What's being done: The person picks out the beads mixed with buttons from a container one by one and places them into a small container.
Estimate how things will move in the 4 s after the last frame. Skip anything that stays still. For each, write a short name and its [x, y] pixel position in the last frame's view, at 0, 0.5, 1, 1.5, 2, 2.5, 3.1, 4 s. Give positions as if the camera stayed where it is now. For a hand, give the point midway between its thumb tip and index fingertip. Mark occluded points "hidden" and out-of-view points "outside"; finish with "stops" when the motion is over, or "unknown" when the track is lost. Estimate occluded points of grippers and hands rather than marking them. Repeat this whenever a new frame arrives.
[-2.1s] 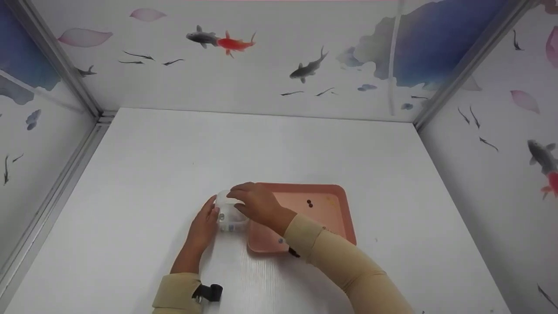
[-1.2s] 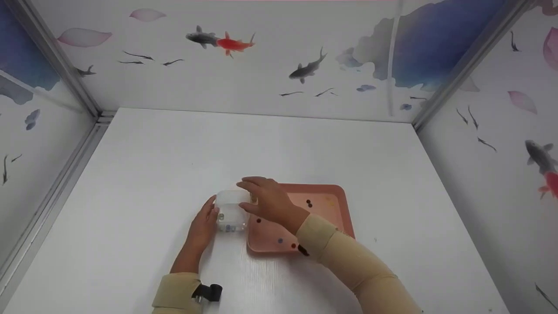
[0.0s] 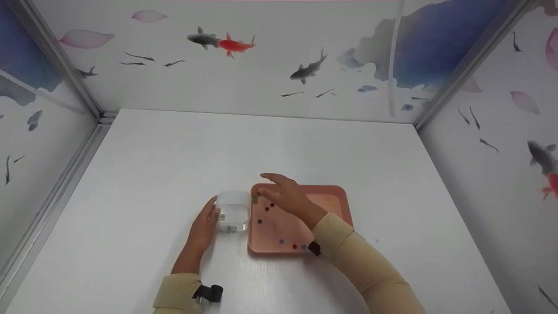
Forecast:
right hand: [263, 184] [269, 182] [274, 182] [273, 185] [273, 187] [271, 188] [270, 191] [267, 196]

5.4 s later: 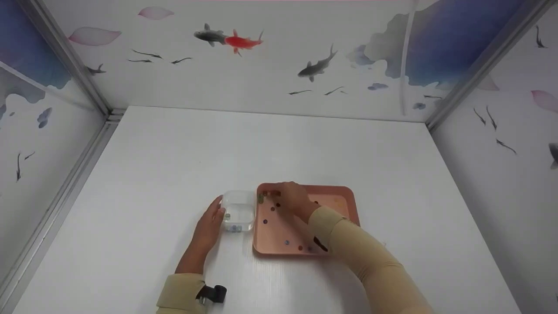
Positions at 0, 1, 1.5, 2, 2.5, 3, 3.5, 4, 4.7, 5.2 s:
clear yellow-green glass bead: [270, 194] [270, 194] [270, 194] [270, 194] [271, 194] [274, 191] [274, 188] [275, 184] [276, 180] [275, 178]
right hand: [274, 195] [273, 195] [272, 197] [270, 196] [274, 196] [277, 194] [277, 189] [278, 184] [280, 179] [280, 177]

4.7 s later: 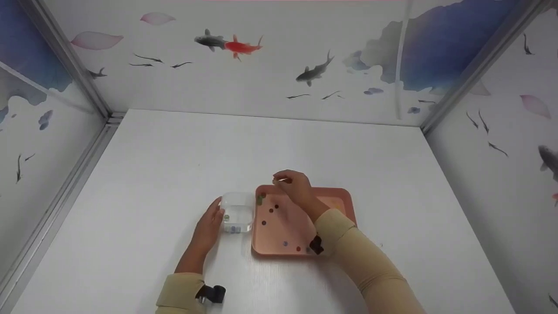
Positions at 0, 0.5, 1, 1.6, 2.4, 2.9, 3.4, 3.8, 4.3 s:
clear yellow-green glass bead: [275, 181] [274, 179] [272, 178] [268, 180] [263, 183] [259, 186] [255, 189] [250, 193] [245, 198]
right hand: [279, 181] [279, 179] [277, 178] [272, 179] [269, 182] [263, 186] [259, 189] [254, 193] [250, 197]

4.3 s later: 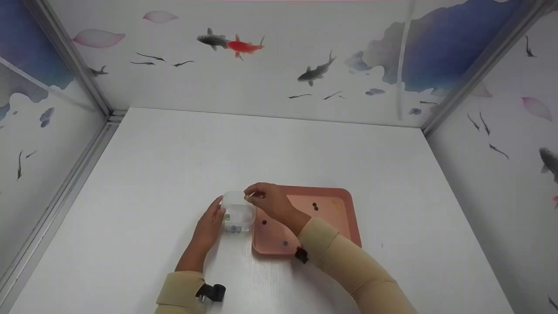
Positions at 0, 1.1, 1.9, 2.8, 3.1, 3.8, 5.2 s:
clear yellow-green glass bead: [246, 197] [241, 204] [239, 211] [238, 216] [233, 217] stops
right hand: [251, 196] [245, 204] [242, 211] [242, 212] [242, 209] [244, 203] [264, 187]

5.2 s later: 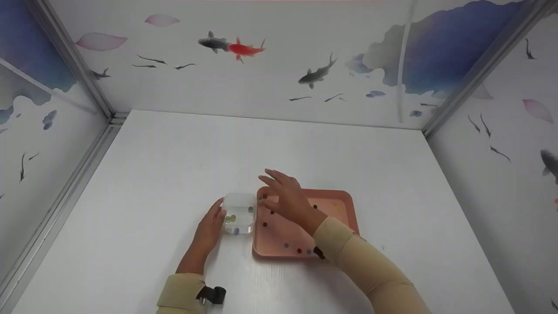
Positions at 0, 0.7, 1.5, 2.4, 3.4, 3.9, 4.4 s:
right hand: [265, 189] [271, 187] [275, 185] [274, 187] [269, 198] [266, 201] [265, 203]

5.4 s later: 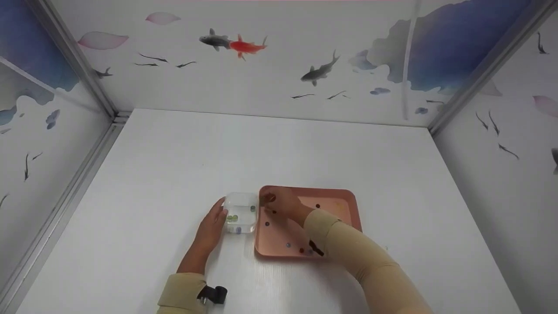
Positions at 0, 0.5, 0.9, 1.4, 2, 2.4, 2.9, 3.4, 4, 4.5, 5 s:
green glass bead: [262, 203] [262, 204] [263, 203] [263, 203] [263, 202] [265, 198] [266, 193] [268, 189] [266, 187] [261, 189] [256, 193]
right hand: [267, 202] [267, 203] [267, 202] [267, 202] [267, 200] [270, 197] [271, 195] [274, 188] [271, 185] [265, 188] [260, 191]

